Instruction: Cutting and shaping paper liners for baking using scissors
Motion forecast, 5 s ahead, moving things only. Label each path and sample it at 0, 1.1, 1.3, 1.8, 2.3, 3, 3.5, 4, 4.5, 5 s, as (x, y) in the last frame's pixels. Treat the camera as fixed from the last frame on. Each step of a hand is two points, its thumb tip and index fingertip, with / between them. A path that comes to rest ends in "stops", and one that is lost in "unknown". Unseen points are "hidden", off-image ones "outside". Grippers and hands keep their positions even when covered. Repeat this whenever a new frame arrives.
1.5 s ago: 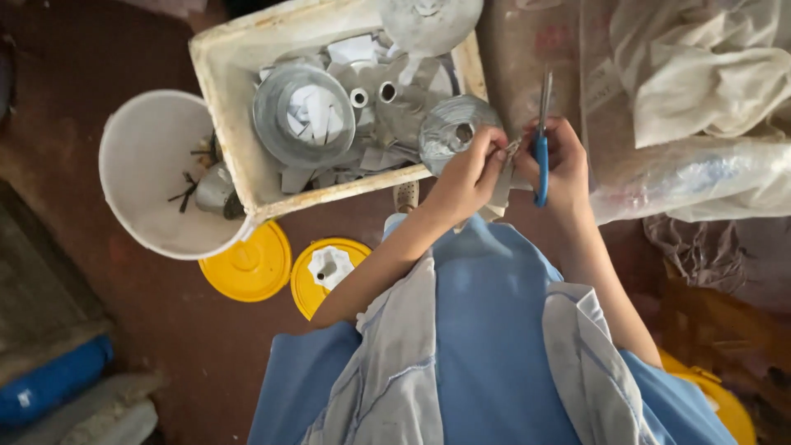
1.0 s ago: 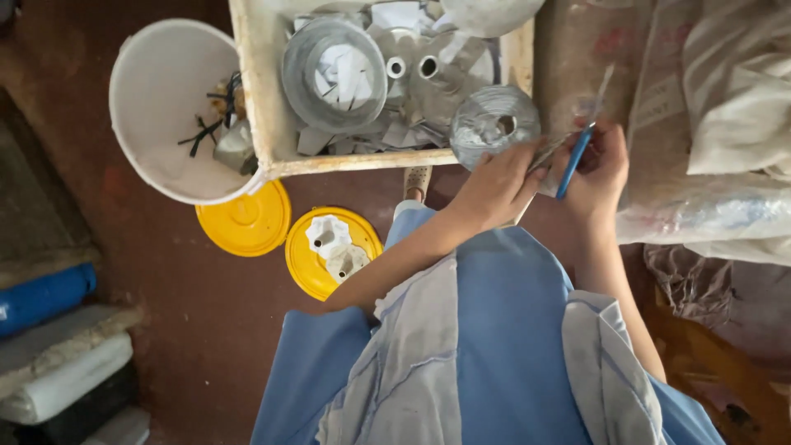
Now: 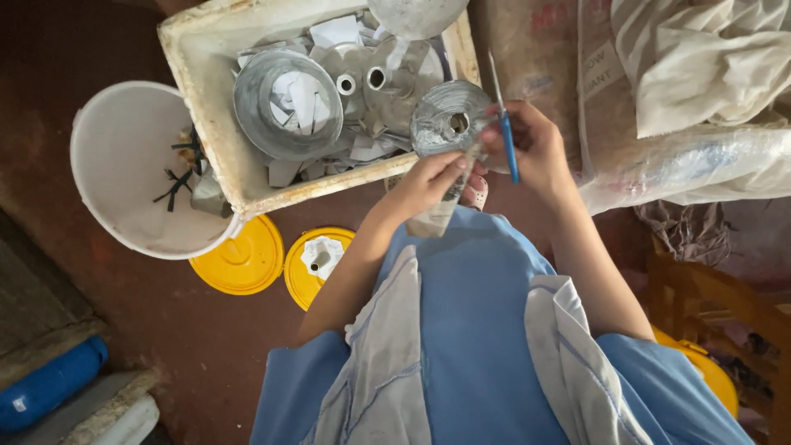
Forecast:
blue-handled scissors: (506, 124) (410, 184) (399, 183) (387, 173) (452, 189) (424, 197) (424, 193) (423, 201) (444, 243) (435, 232)
printed newspaper liner: (445, 201) (384, 166) (375, 164) (361, 158) (401, 187) (399, 161) (398, 162) (412, 168) (396, 192) (436, 114)
left hand: (467, 165)/(485, 172) (389, 159)/(391, 174) (378, 158)/(378, 174) (358, 162)/(365, 150) (403, 189)/(405, 177) (402, 150)/(400, 138) (402, 149)/(400, 138) (394, 147)/(404, 139) (414, 189)/(427, 191) (434, 161)/(412, 176)
right hand: (481, 140)/(492, 110) (397, 204)/(414, 186) (385, 190)/(404, 188) (372, 178)/(379, 177) (443, 180)/(448, 179) (412, 197)/(422, 207) (416, 197)/(422, 202) (414, 201)/(409, 204) (448, 248)/(439, 278) (459, 238)/(443, 289)

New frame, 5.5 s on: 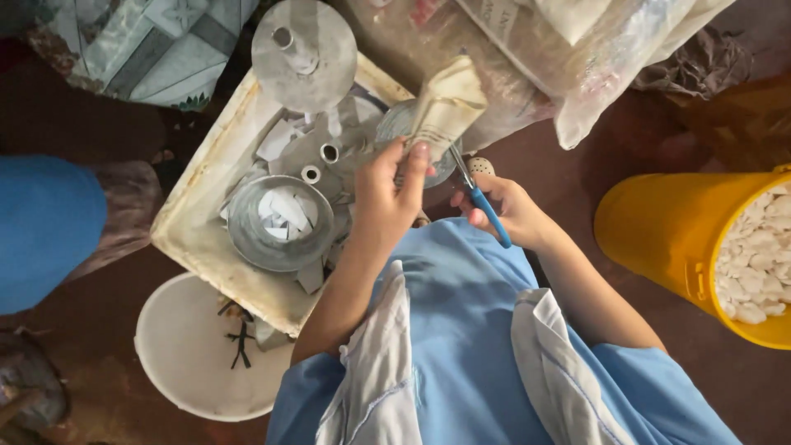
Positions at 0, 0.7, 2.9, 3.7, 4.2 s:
blue-handled scissors: (475, 192) (475, 200) hidden outside outside
printed newspaper liner: (445, 109) (478, 131) (395, 167) (461, 139) (440, 122)
left hand: (422, 141)/(430, 166) (446, 160)/(448, 188) (404, 165)/(385, 162) (462, 152)/(436, 139) (437, 148)/(420, 152)

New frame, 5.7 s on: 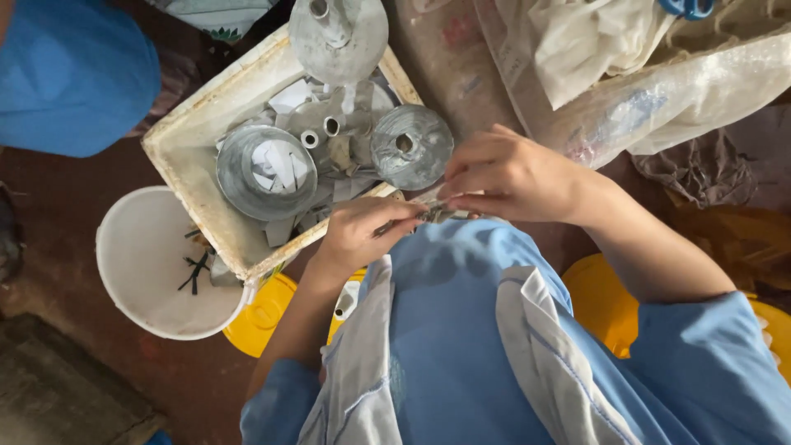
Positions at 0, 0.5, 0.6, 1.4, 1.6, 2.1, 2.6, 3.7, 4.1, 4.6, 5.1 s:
printed newspaper liner: (433, 204) (437, 178) (441, 178) (417, 138) (408, 146) (407, 145) (428, 187) (426, 136) (416, 161) (406, 144) (410, 145)
left hand: (424, 214)/(422, 212) (394, 169)/(368, 167) (432, 194)/(398, 184) (353, 178)/(370, 149) (368, 165)/(365, 146) (379, 171)/(366, 135) (356, 177)/(365, 181) (365, 150)/(355, 146) (373, 153)/(378, 135) (378, 163)/(373, 122) (388, 161)/(382, 132)
right hand: (442, 202)/(442, 197) (445, 158)/(459, 159) (439, 160)/(459, 160) (487, 139)/(470, 119) (493, 121)/(469, 120) (449, 153)/(447, 112) (481, 160)/(486, 172) (479, 157)/(492, 164) (458, 156)/(459, 140) (438, 171)/(440, 128) (444, 168)/(442, 131)

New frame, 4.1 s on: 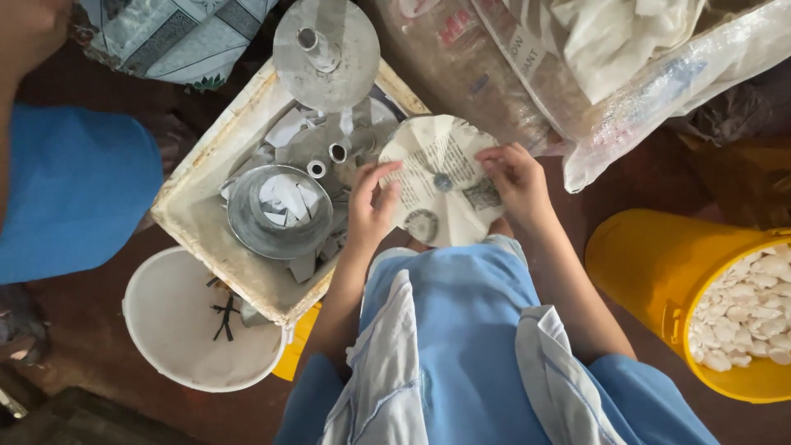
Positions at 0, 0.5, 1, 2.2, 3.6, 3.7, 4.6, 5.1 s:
printed newspaper liner: (441, 182) (420, 159) (422, 157) (432, 161) (374, 428) hidden hidden hidden
dark grey metal tube pan insert: (424, 158) (424, 158) (426, 161) (442, 152) (361, 394) stops
dark woven plastic stool: hidden hidden hidden hidden (493, 373) (495, 372) (472, 347) hidden
left hand: (395, 184)/(396, 164) (394, 184)/(381, 145) (402, 178)/(390, 149) (407, 182)/(379, 174) (444, 336)/(445, 336) (444, 333)/(444, 333) (378, 240)/(367, 227) (363, 186)/(361, 179)
right hand: (484, 167)/(481, 151) (459, 180)/(452, 136) (462, 173)/(452, 135) (513, 186)/(509, 155) (512, 193)/(498, 182) (512, 184)/(497, 176) unknown

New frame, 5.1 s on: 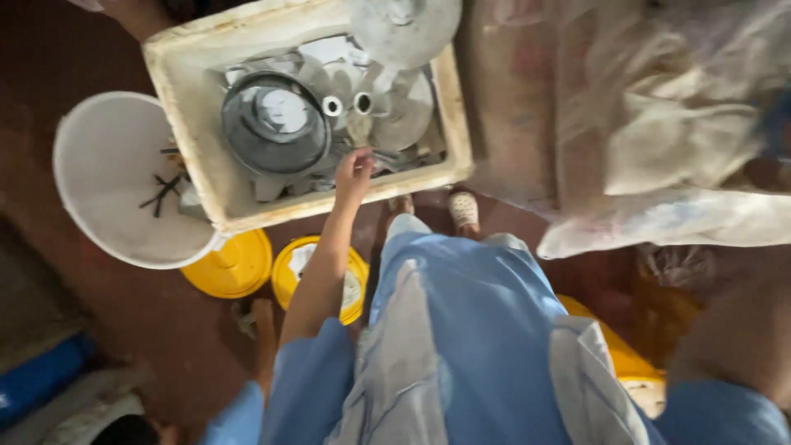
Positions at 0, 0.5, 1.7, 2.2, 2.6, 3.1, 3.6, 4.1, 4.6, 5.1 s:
blue-handled scissors: (776, 126) (627, 268) (521, 231) (487, 258) (496, 225) (490, 252) (504, 222) (511, 197) (508, 250) (503, 238)
pale silver metal tube pan insert: (404, 20) (397, 9) (429, 163) stops
white paper sheet: hidden hidden hidden hidden hidden hidden (288, 37) (437, 244) (474, 304) (455, 327)
small white paper scrap: hidden hidden hidden (386, 63) (332, 32) (389, 51) stops
left hand: (368, 160)/(370, 152) (365, 10)/outside (434, 187)/(432, 175) (368, 75)/(367, 66) (299, 59)/(308, 50) (322, 70)/(335, 48) (259, 60)/(255, 54) (398, 263)/(377, 218) (492, 271)/(493, 262) (481, 281)/(493, 299)

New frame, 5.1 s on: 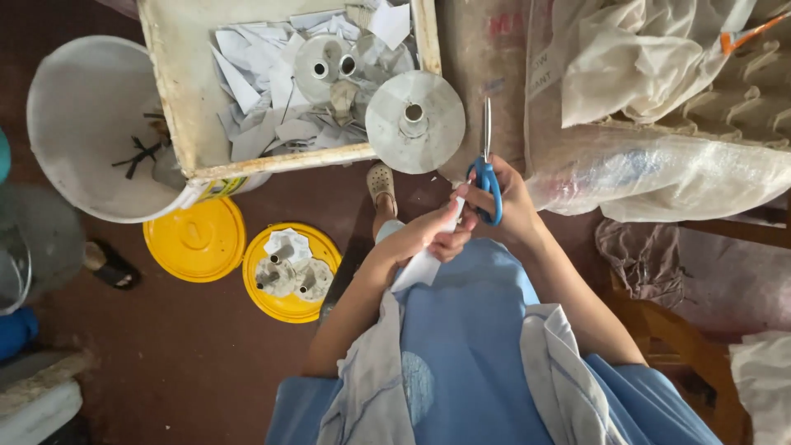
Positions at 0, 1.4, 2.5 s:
blue-handled scissors: (484, 167) (370, 183) (308, 172)
white paper sheet: (430, 251) (322, 189) (272, 187)
left hand: (460, 203)/(470, 226) (340, 159)/(343, 179) (292, 160)/(283, 180)
right hand: (454, 187)/(468, 176) (358, 196)/(374, 185) (285, 171)/(312, 194)

